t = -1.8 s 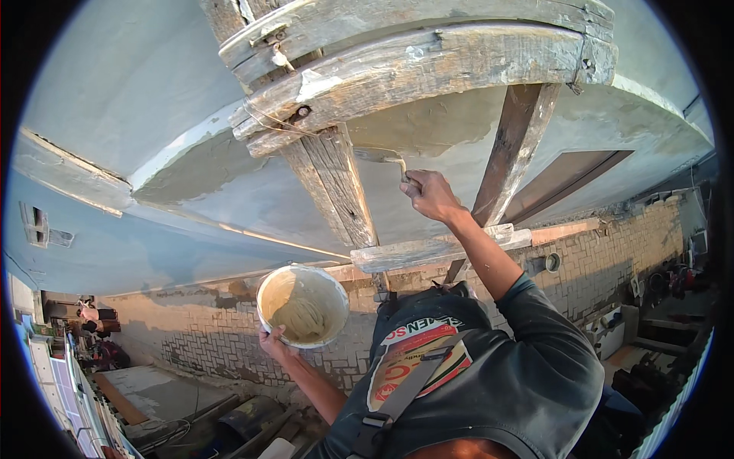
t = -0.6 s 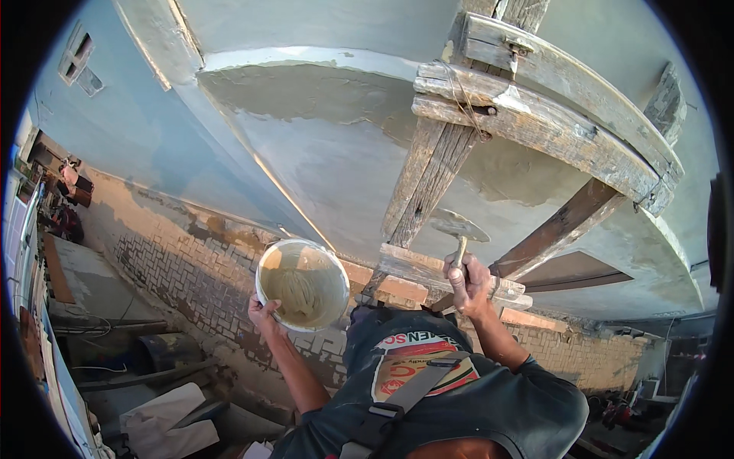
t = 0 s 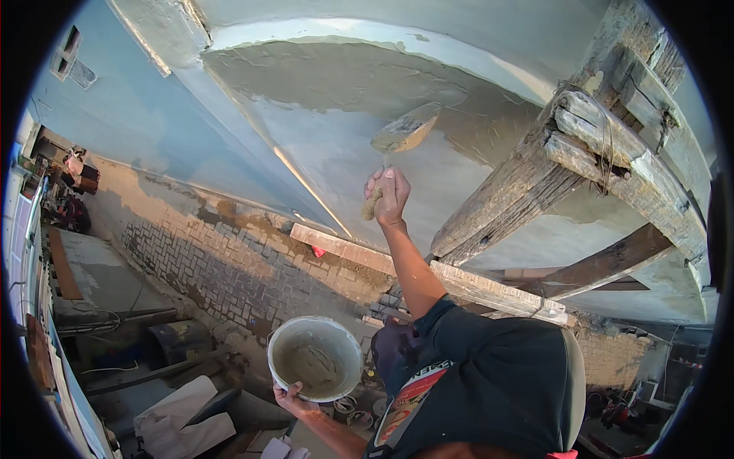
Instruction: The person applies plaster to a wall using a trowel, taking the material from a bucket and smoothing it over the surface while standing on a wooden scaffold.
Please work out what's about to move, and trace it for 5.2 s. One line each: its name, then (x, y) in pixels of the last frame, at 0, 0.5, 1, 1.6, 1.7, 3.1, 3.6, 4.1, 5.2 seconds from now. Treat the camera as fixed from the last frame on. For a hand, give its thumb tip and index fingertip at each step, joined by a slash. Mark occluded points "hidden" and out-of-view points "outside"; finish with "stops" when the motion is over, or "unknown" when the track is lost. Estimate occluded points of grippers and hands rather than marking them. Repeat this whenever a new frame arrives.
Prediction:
metal trowel with wooden handle: (401, 135) (375, 99) (471, 136) (368, 92) (469, 122) (414, 123) (274, 118) (273, 110) (266, 113)
right hand: (389, 166)/(376, 175) (365, 141)/(366, 155) (441, 163)/(425, 163) (361, 135)/(366, 143) (426, 154)/(414, 154) (397, 159)/(384, 167) (279, 153)/(286, 147) (283, 151)/(292, 140) (275, 141)/(282, 134)

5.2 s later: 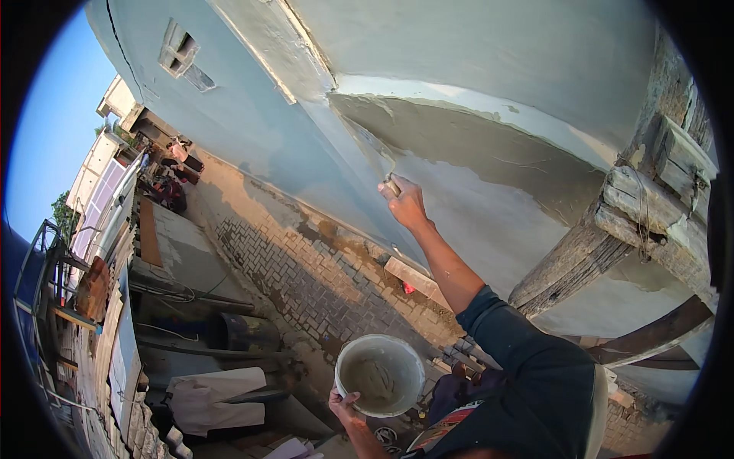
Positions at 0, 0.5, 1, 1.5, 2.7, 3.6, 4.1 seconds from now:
metal trowel with wooden handle: (377, 155) (378, 161) (459, 138) (463, 173) (366, 146) (364, 135) (359, 137)
right hand: (384, 181)/(390, 176) (381, 194)/(390, 188) (441, 187)/(444, 178) (481, 217)/(463, 234) (370, 184)/(382, 186) (366, 167)/(379, 167) (360, 167)/(373, 166)

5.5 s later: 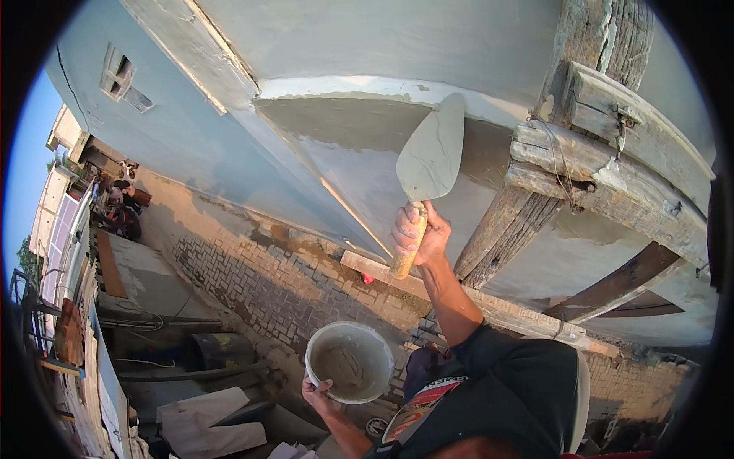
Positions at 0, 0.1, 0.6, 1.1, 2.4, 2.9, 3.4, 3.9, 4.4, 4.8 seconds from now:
metal trowel with wooden handle: (429, 164) (389, 155) (323, 216) (394, 127) (421, 139) (369, 140) (327, 142) (367, 128) (329, 167) (416, 154)
white plaster bucket: (349, 363) (348, 362) (355, 338) (375, 318) (355, 352) (359, 349) (360, 347) (357, 352) (358, 343) (360, 349)
left hand: (329, 381)/(318, 369) (329, 381)/(316, 370) (332, 356)/(321, 338) (349, 334)/(338, 326) (335, 370)/(323, 355) (337, 366)/(326, 353) (337, 364)/(326, 347) (336, 369)/(324, 357) (336, 361)/(324, 344) (338, 367)/(325, 359)
right hand: (434, 199)/(420, 217) (401, 188)/(388, 208) (374, 227)/(366, 249) (398, 178)/(402, 176) (406, 194)/(404, 187) (351, 188)/(347, 187) (321, 197)/(321, 193) (366, 175)/(370, 167) (339, 196)/(346, 191) (392, 195)/(393, 191)

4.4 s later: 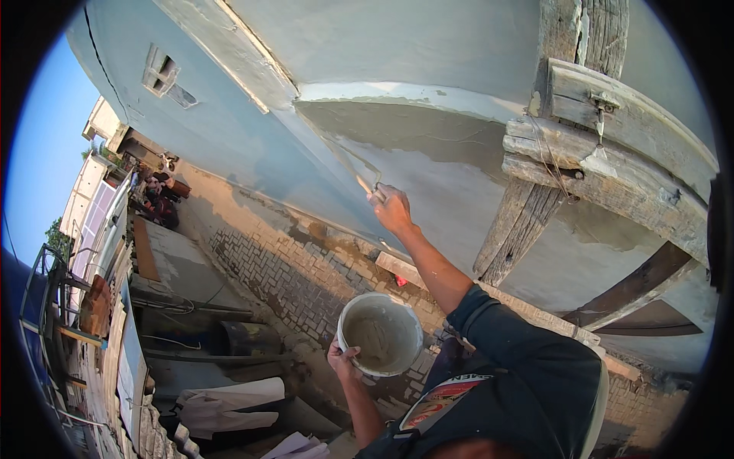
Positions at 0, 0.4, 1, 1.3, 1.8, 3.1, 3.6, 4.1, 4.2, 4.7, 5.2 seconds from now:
metal trowel with wooden handle: (361, 165) (442, 154) (573, 271) (549, 219) (579, 196) (576, 200) (550, 128) (594, 196) (543, 142) (543, 137) (526, 181)
white plaster bucket: (380, 334) (381, 340) (397, 306) (405, 301) (393, 311) (411, 333) (409, 331) (416, 327) stops
left hand: (356, 349)/(347, 333) (357, 355)/(346, 346) (369, 314)/(363, 299) (376, 306)/(372, 291) (363, 317)/(358, 305) (388, 348)/(380, 342) (389, 348)/(381, 341) (396, 341)/(389, 332) stops
right hand: (370, 192)/(377, 188) (418, 193)/(420, 189) (542, 313)/(544, 301) (552, 263)/(554, 263) (568, 238)/(569, 243) (572, 223)/(571, 223) (571, 213)/(574, 222) (588, 213)/(585, 210) (579, 221)/(579, 223) (574, 215)/(579, 222) (568, 226)/(573, 232)

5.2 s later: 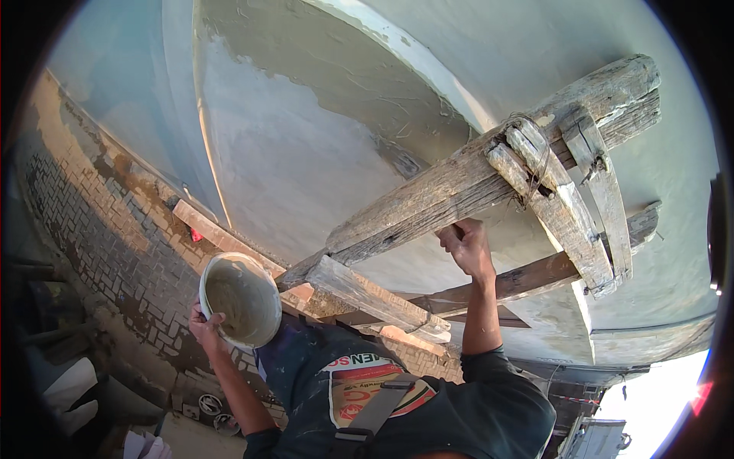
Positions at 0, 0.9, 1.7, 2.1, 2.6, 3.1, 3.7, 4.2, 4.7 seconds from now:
metal trowel with wooden handle: (407, 166) (402, 168) (430, 285) (368, 173) (399, 150) (345, 101) (381, 142) (327, 119) (372, 125)
white plaster bucket: (241, 301) (245, 297) (234, 285) (224, 288) (211, 342) (214, 333) (212, 328) (213, 326) (211, 335)
left hand: (220, 316)/(210, 304) (223, 313)/(213, 297) (212, 296)/(201, 279) (200, 307)/(190, 292) (194, 361)/(183, 343) (195, 356)/(184, 341) (193, 351)/(180, 333) (193, 349)/(182, 333) (192, 356)/(179, 335)
right hand: (442, 222)/(444, 229) (434, 226)/(438, 234) (454, 328)/(447, 328) (371, 249)/(326, 249) (324, 158)/(321, 170) (291, 144)/(293, 155) (320, 175)/(321, 173) (310, 177)/(297, 175) (327, 164)/(320, 151)

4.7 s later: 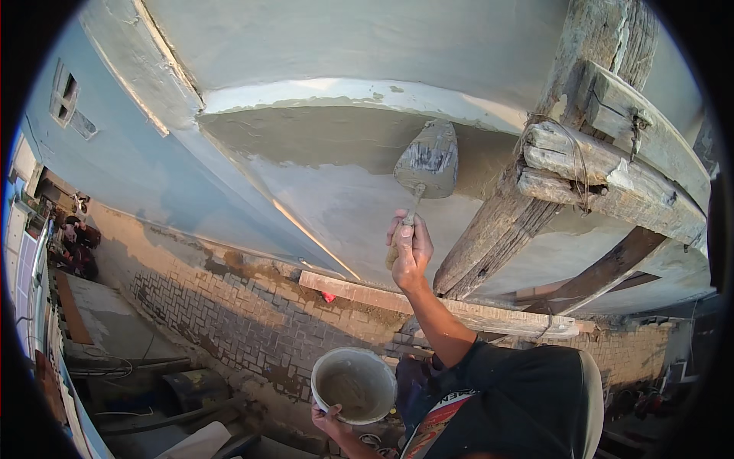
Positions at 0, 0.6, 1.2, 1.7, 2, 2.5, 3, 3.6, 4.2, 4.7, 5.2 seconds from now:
metal trowel with wooden handle: (427, 166) (362, 161) (394, 141) (467, 173) (349, 138) (359, 136) (262, 145) (415, 182) (407, 175) (297, 176) (300, 165)
right hand: (403, 222)/(395, 210) (371, 206)/(368, 204) (387, 192)/(380, 198) (441, 207)/(421, 208) (351, 189)/(348, 203) (349, 186)/(349, 199) (282, 189)/(289, 176) (435, 228)/(415, 257) (413, 219)/(409, 244) (328, 229)/(327, 234) (317, 202)/(325, 204)

